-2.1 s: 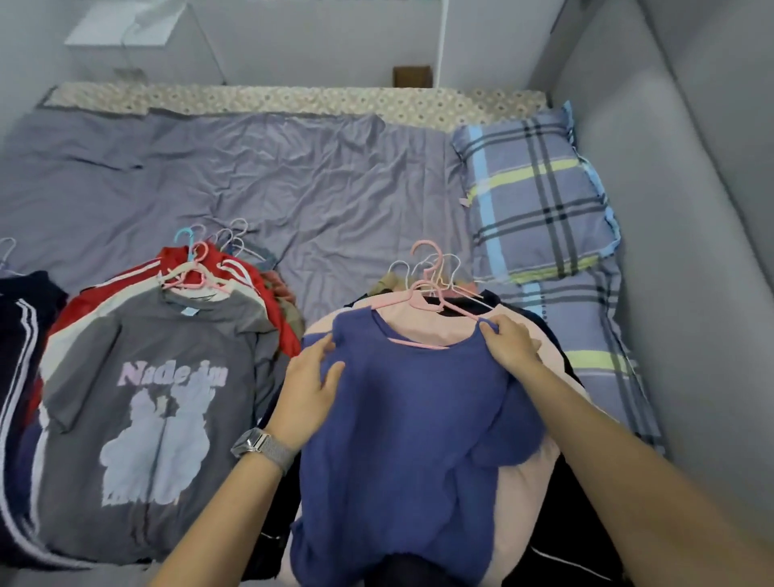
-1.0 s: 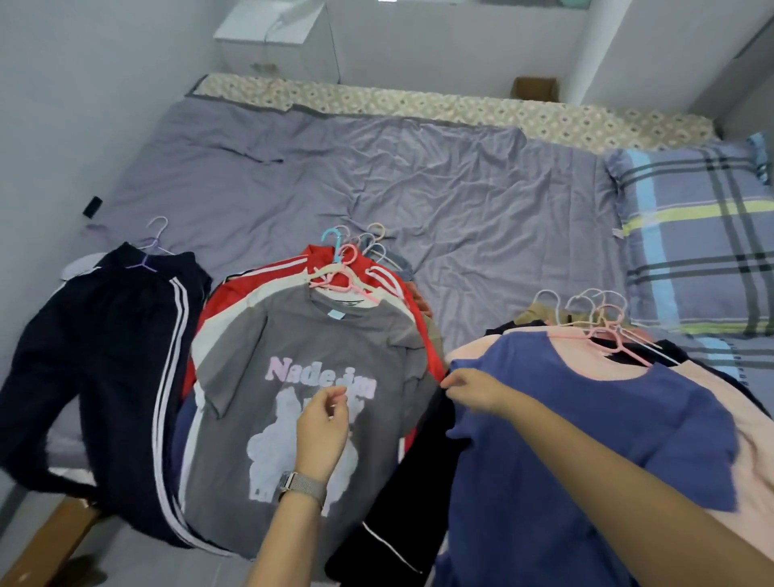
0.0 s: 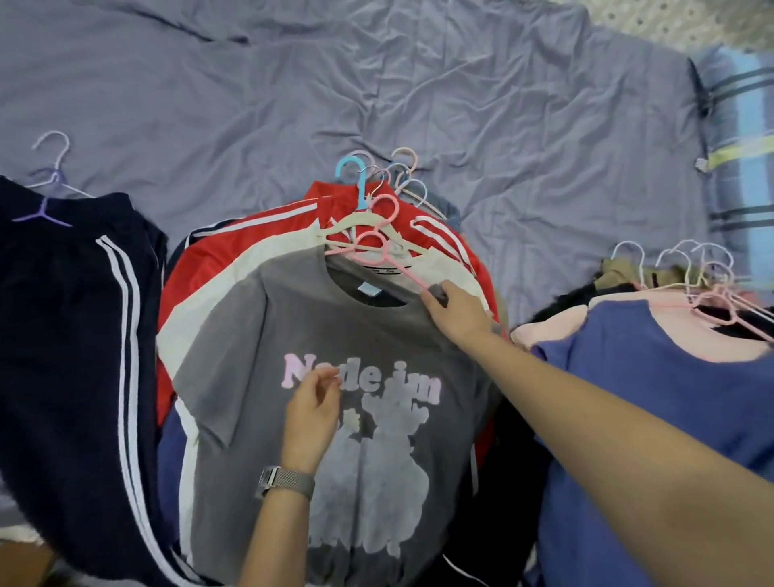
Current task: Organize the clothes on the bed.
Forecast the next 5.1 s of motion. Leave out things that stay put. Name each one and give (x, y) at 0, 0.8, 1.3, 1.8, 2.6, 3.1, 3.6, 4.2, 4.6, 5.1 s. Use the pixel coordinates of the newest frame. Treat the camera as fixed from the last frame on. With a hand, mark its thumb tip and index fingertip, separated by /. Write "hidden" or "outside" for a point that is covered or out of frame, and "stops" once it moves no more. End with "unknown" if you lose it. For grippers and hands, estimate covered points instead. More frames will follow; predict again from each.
gray printed T-shirt on pink hanger: (351, 424) (411, 532) outside hidden hidden hidden hidden outside (751, 514) (734, 467)
left hand: (335, 380)/(342, 370) (345, 429)/(362, 419) unknown
right hand: (423, 289)/(432, 301) (649, 455)/(629, 438) outside unknown

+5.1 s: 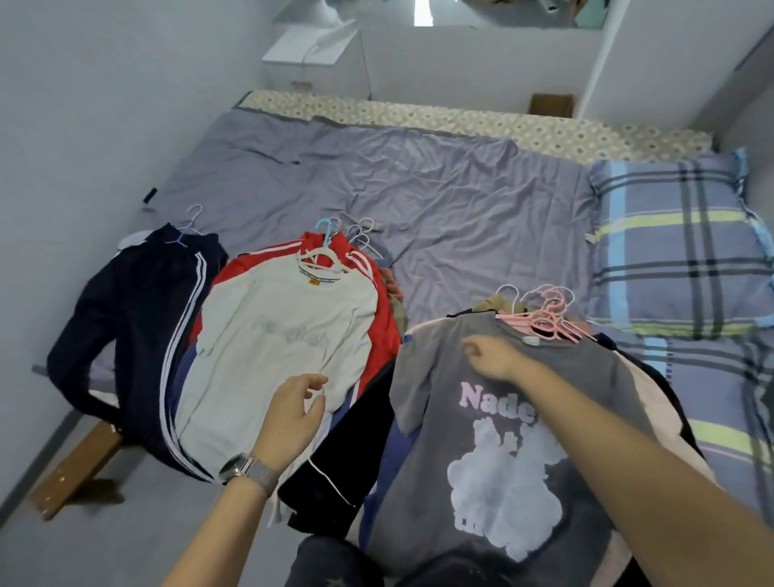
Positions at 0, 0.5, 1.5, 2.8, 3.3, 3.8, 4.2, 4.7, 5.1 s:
white T-shirt on white hanger: (278, 363) (278, 363) (263, 340) outside outside outside outside outside (512, 581)
left hand: (321, 395)/(328, 379) (242, 316)/(249, 307) (243, 293)/(249, 285) outside/(31, 527) outside outside outside outside (501, 462)/(514, 480)
right hand: (472, 358)/(462, 347) (355, 330)/(358, 322) (315, 278)/(322, 293) (228, 582)/(287, 584) outside outside unknown

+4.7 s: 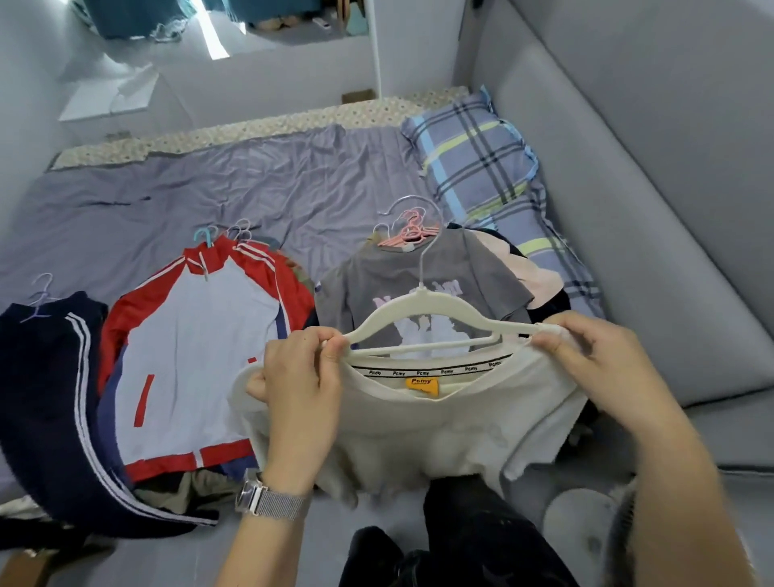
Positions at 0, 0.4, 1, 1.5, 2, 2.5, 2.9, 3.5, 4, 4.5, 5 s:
white T-shirt on white hanger: (417, 436) (444, 357) (425, 342) stops
red and white jacket on blue hanger: (200, 357) (200, 357) (200, 357) (200, 357) (200, 357) (211, 352) (206, 351) (185, 347) (174, 390) (210, 546) outside
left hand: (330, 336)/(348, 348) (379, 223)/(391, 232) (336, 246)/(336, 241) (269, 287)/(273, 288) (164, 314)/(172, 309) (140, 340)/(147, 331) (143, 326)/(149, 320) (130, 273)/(115, 285) (26, 352)/(30, 388) outside outside
right hand: (529, 339)/(529, 343) (529, 222)/(530, 223) (441, 208)/(450, 217) (373, 270)/(364, 254) (266, 279)/(270, 266) (245, 262)/(260, 254) (219, 269)/(220, 271) (219, 280)/(225, 277) (178, 313)/(195, 323) (292, 412)/(300, 405) outside

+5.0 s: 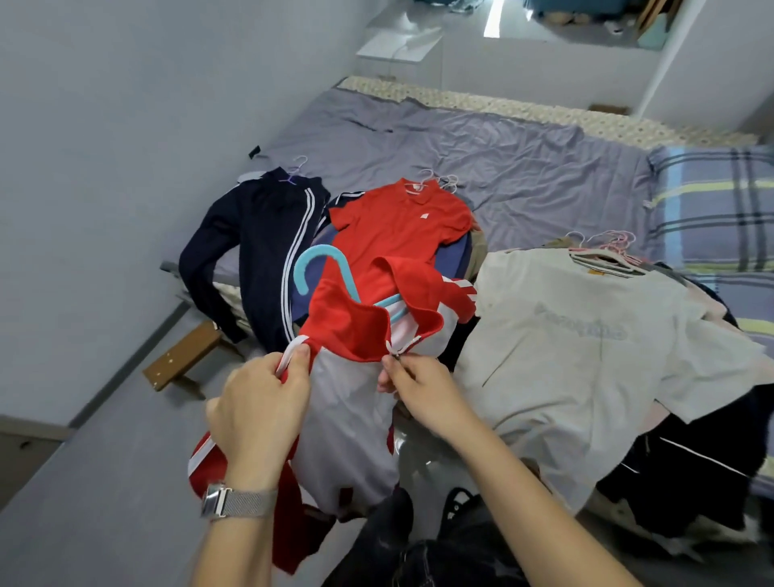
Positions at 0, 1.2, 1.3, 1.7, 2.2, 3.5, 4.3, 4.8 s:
red and white jacket on blue hanger: (345, 405) (325, 387) (324, 387) (264, 410) (235, 455) (655, 278) (575, 356) (605, 342)
left hand: (296, 340)/(288, 394) (271, 347)/(259, 378) (262, 349)/(246, 385) (120, 380)/(116, 409) (57, 400)/(54, 428) (664, 98)/(647, 102) (482, 242)/(485, 240) (392, 220)/(395, 221)
right hand: (384, 355)/(376, 383) (330, 335)/(329, 377) (330, 350)/(328, 383) (315, 335)/(331, 330) (252, 394)/(274, 394) outside (652, 270)/(667, 256) (472, 240)/(476, 242)

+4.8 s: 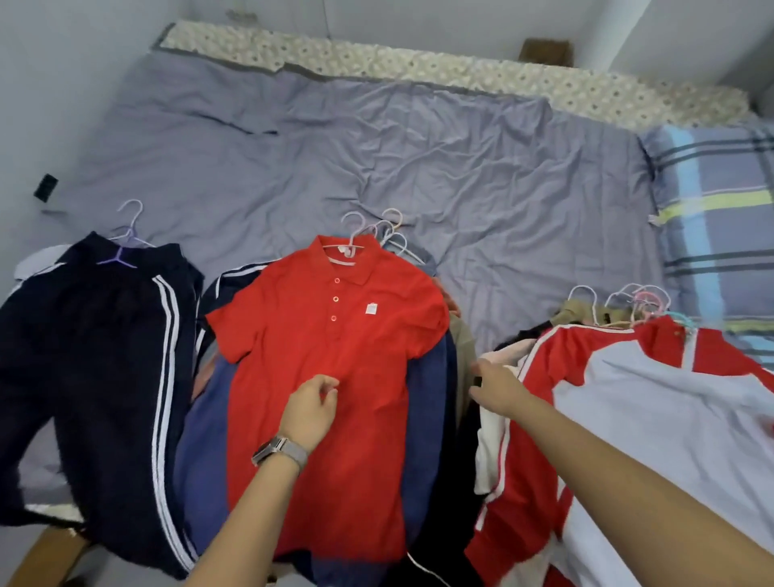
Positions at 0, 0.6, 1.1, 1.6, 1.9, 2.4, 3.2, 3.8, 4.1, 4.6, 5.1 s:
red polo shirt on hanger: (333, 393) (326, 369) (318, 389) (485, 581) outside outside hidden outside outside (662, 509) (676, 496)
left hand: (332, 394)/(337, 387) (310, 356)/(316, 348) (272, 315)/(245, 286) (428, 536)/(423, 491) outside unknown
right hand: (473, 390)/(474, 375) (371, 274)/(396, 280) (366, 312)/(400, 328) (649, 571)/(640, 555) outside unknown

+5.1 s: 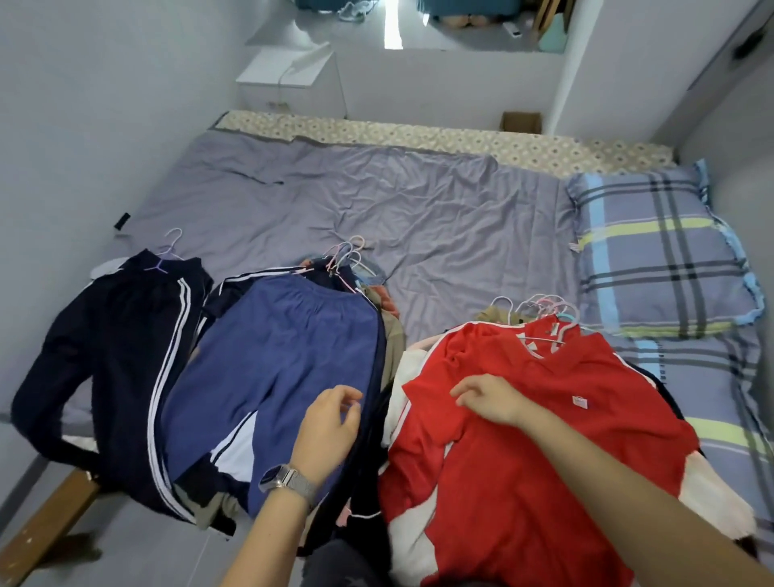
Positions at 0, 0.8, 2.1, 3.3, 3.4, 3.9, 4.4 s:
blue pants on pink hanger: (278, 369) (278, 369) (291, 367) outside outside outside outside
left hand: (356, 406)/(364, 399) (277, 342)/(283, 341) (255, 299)/(249, 311) outside outside outside outside
right hand: (466, 401)/(453, 398) (357, 338)/(373, 321) (362, 319)/(355, 318) (219, 487)/(217, 493) (147, 512)/(152, 513) outside outside

